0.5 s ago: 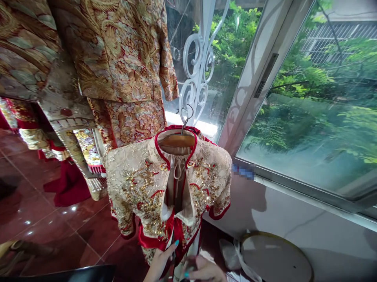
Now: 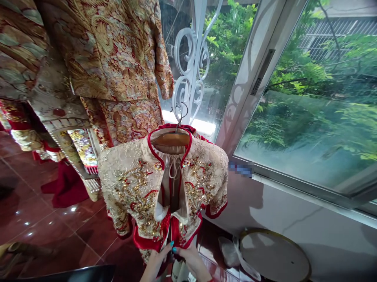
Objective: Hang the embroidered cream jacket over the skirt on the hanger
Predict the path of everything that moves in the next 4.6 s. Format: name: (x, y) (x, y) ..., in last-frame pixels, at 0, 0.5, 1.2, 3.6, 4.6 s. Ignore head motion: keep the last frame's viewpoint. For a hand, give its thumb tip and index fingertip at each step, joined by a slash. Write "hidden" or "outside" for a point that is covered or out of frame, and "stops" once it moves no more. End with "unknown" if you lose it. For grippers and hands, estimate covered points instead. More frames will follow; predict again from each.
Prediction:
right hand: (174, 252)/(175, 234) (176, 251)/(179, 232) (174, 248)/(178, 231) (168, 247)/(169, 244) unknown

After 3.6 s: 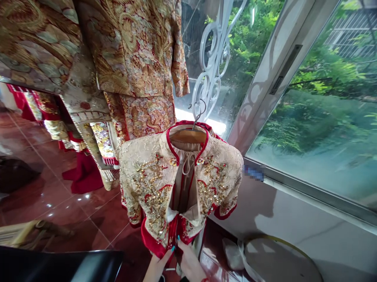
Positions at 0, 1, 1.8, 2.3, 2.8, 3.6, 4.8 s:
left hand: (170, 247)/(170, 245) (172, 242)/(170, 239) (172, 244)/(170, 246) (172, 244)/(170, 242) (170, 246)/(168, 245) (171, 248)/(171, 249) (172, 236)/(177, 229)

